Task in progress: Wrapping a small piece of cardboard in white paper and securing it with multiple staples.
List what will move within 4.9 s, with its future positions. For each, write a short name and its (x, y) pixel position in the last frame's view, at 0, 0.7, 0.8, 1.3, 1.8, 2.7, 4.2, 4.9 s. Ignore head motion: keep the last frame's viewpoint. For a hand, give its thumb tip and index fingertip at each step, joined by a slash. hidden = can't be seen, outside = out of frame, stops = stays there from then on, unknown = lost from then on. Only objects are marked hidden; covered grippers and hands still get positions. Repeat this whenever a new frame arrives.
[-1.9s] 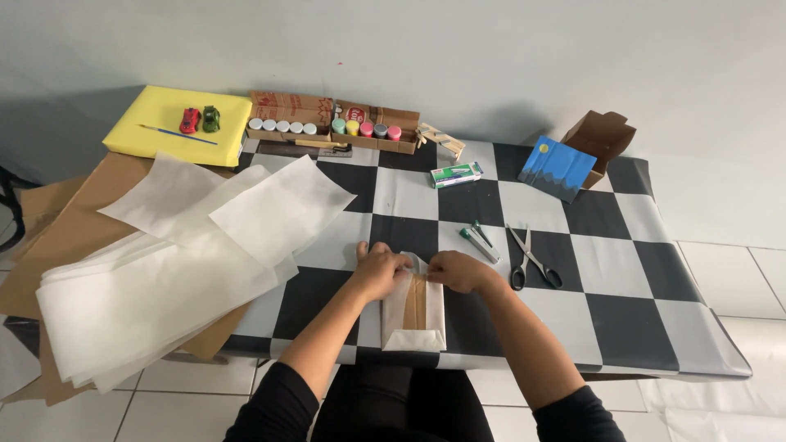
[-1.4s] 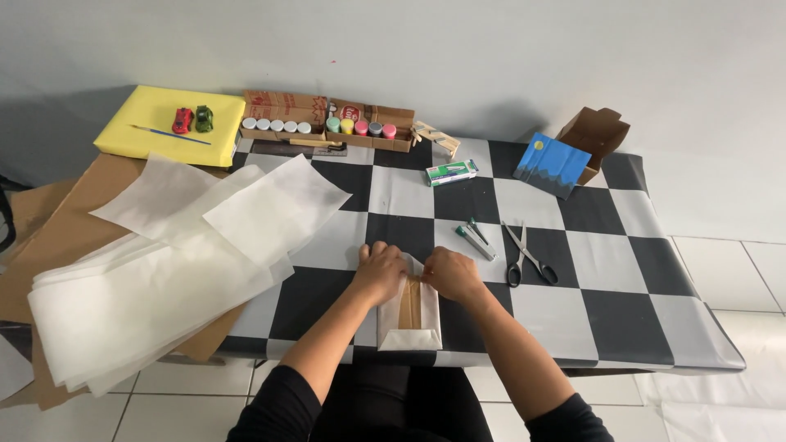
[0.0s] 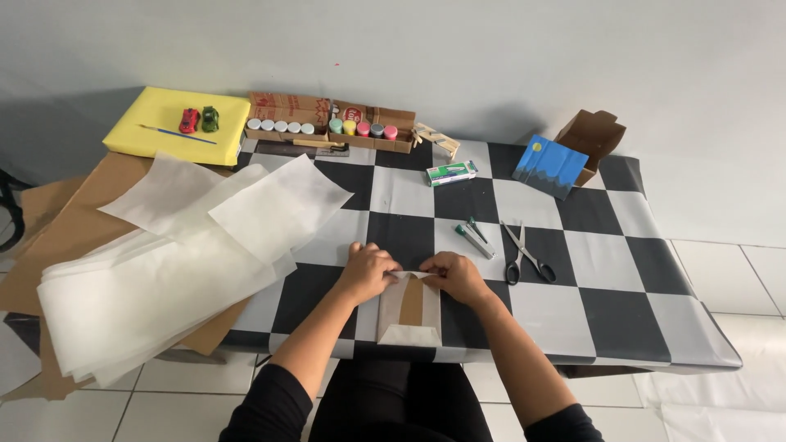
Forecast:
small cardboard piece wrapped in white paper: (410, 308) (415, 313) (416, 314) (414, 316) (414, 317) (411, 321) (414, 320) (424, 322)
left hand: (397, 280)/(398, 270) (392, 291)/(389, 295) (392, 293)/(392, 295) (402, 310)/(395, 292) (403, 323)/(406, 306) (406, 323)/(406, 307) (409, 293)/(426, 269) (411, 297)/(411, 290)
right hand: (424, 282)/(422, 269) (432, 287)/(425, 286) (439, 286)/(426, 289) (433, 298)/(425, 282) (420, 297)/(414, 287) (409, 303)/(411, 300) (424, 316)/(423, 292) (448, 298)/(449, 272)

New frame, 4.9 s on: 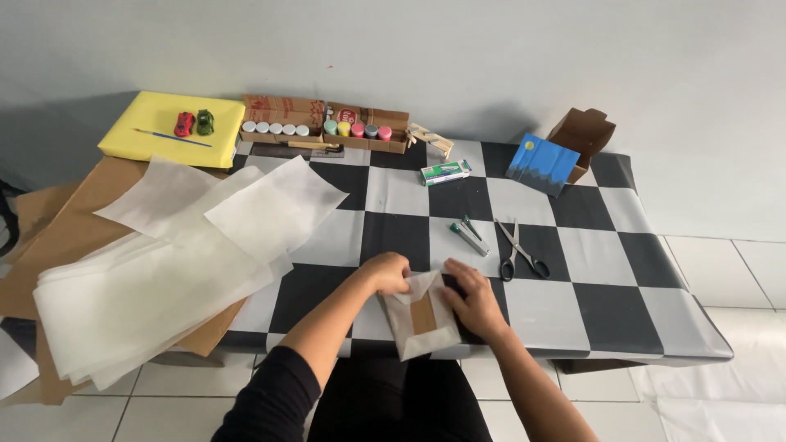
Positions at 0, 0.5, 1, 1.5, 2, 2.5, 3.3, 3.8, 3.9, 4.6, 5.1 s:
small cardboard piece wrapped in white paper: (420, 314) (422, 247) (408, 237) (408, 242) (411, 227) (410, 217) (401, 228) (401, 229) (400, 230) (415, 252) (402, 224)
left hand: (407, 290)/(407, 283) (394, 253)/(392, 246) (396, 257)/(398, 259) (396, 259)/(397, 261) (400, 239)/(401, 242) (372, 242)/(379, 225) (390, 251)/(385, 248) (391, 254)/(384, 250) (391, 255)/(384, 249) (404, 262)/(397, 262) (393, 243)/(385, 238)
right hand: (443, 290)/(444, 264) (456, 243)/(458, 222) (438, 263)/(416, 256) (414, 254)/(415, 246) (432, 247)/(436, 213) (409, 255)/(417, 238) (414, 257)/(420, 239) (414, 259)/(419, 239) (415, 260)/(418, 242) (419, 264)/(419, 260) (415, 254)/(423, 237)

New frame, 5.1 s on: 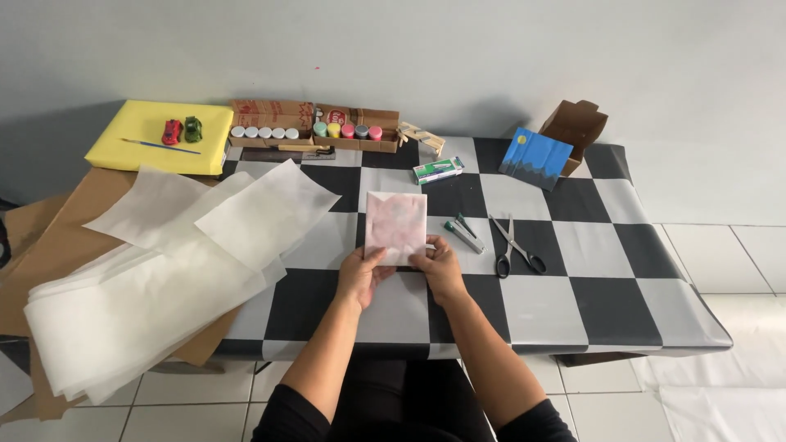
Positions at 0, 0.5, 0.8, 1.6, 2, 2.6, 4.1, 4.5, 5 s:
small cardboard piece wrapped in white paper: (395, 228) (384, 218) (384, 223) (401, 250) (409, 248) (399, 244) (378, 222) (388, 226) (391, 227)
green and silver stapler: (464, 233) (464, 233) (458, 231) (449, 249) (459, 242) (471, 228) (414, 263) stops
left hand: (387, 248)/(380, 243) (379, 240)/(372, 243) (377, 244)/(372, 242) (364, 255)/(376, 252) (383, 281)/(390, 252) (392, 261)/(380, 255) (390, 243)/(377, 239) (399, 252)/(391, 246) (404, 256)/(397, 250)
right hand: (409, 258)/(418, 241) (432, 236)/(442, 227) (455, 240)/(463, 229) (421, 251)/(428, 248) (428, 251)/(434, 245) (456, 224)/(452, 228) (418, 257)/(408, 263) (409, 252)/(412, 255) (405, 247)/(412, 250)

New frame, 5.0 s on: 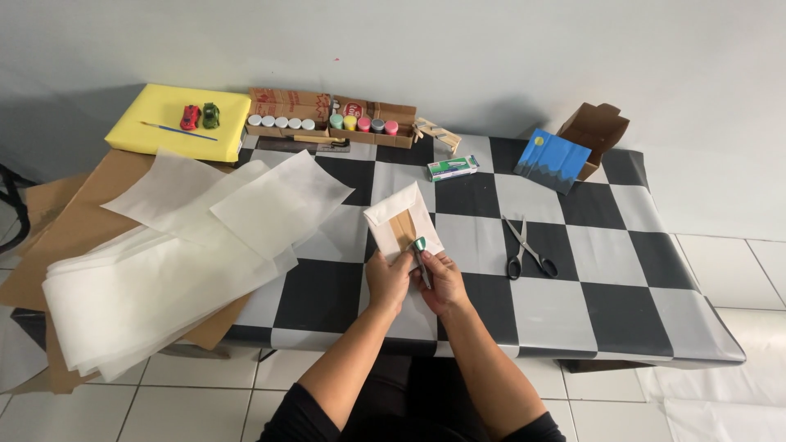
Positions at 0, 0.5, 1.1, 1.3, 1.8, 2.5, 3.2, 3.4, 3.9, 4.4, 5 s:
small cardboard piece wrapped in white paper: (403, 223) (398, 225) (397, 226) (397, 225) (391, 222) (396, 235) (412, 232) (412, 231) (411, 231) (452, 211) (456, 213)
green and silver stapler: (422, 260) (420, 266) (419, 266) (417, 261) (451, 251) (459, 246) (439, 257) (433, 257) (426, 228) (489, 215) (522, 221)
black-handled scissors: (523, 244) (523, 244) (523, 244) (523, 244) (523, 244) (523, 244) (523, 244) (523, 244) (523, 244) (527, 246) (544, 254)
left hand: (415, 253)/(409, 246) (421, 244)/(405, 245) (420, 242)/(406, 246) (418, 240)/(405, 245) (381, 226)/(381, 228) (401, 237)/(400, 239) (405, 256)/(401, 235) (411, 262)/(402, 244) (414, 244)/(411, 225) (369, 232)/(344, 219) (382, 236)/(351, 218)
right hand: (417, 245)/(422, 248) (411, 247)/(415, 248) (406, 249)/(411, 247) (405, 245)/(410, 245) (432, 246)/(435, 251) (431, 245)/(446, 246) (447, 265)/(435, 234) (436, 268)/(427, 240) (426, 243)/(423, 217) (482, 225)/(496, 217) (457, 246)/(472, 218)

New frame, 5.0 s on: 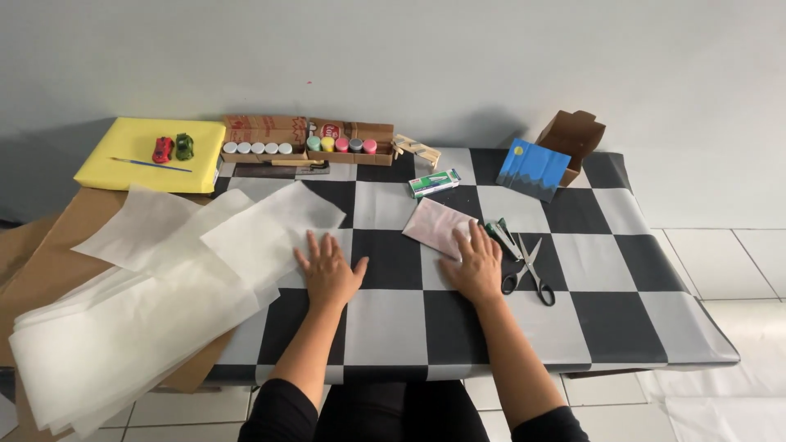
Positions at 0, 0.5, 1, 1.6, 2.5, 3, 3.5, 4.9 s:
small cardboard piece wrapped in white paper: (440, 228) (462, 214) (464, 226) (458, 229) (417, 256) stops
translucent white paper sheet: (273, 233) (376, 253) (415, 266) stops
left hand: (366, 258)/(333, 241) (377, 281)/(358, 252) (392, 282)/(376, 262) (394, 288)/(378, 261) (401, 290)/(376, 257) (393, 286)/(370, 258) (393, 286)/(371, 258) (412, 289)/(406, 272)
right hand: (442, 262)/(455, 233) (477, 240)/(479, 239) (501, 241)/(496, 232) (498, 242)/(493, 232) (422, 269)/(428, 243) (411, 284)/(414, 259) (408, 287)/(412, 263) (432, 275)/(416, 263)

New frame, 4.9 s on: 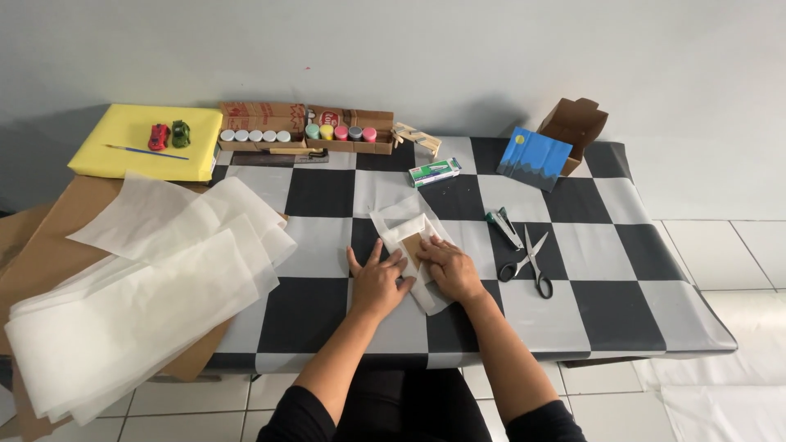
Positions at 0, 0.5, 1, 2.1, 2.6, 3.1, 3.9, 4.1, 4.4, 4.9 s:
left hand: (413, 279)/(407, 262) (416, 281)/(407, 261) (419, 284)/(411, 258) (415, 281)/(411, 260) (392, 255)/(407, 243) (407, 260)/(410, 249) (432, 278)/(423, 249) stops
right hand: (433, 265)/(417, 253) (433, 266)/(416, 253) (449, 258)/(435, 238) (447, 251)/(437, 244) (442, 253)/(438, 251) (439, 258)/(436, 255) (438, 274)/(434, 261) (438, 293)/(431, 287) (442, 301)/(431, 288) (429, 308)/(430, 293)

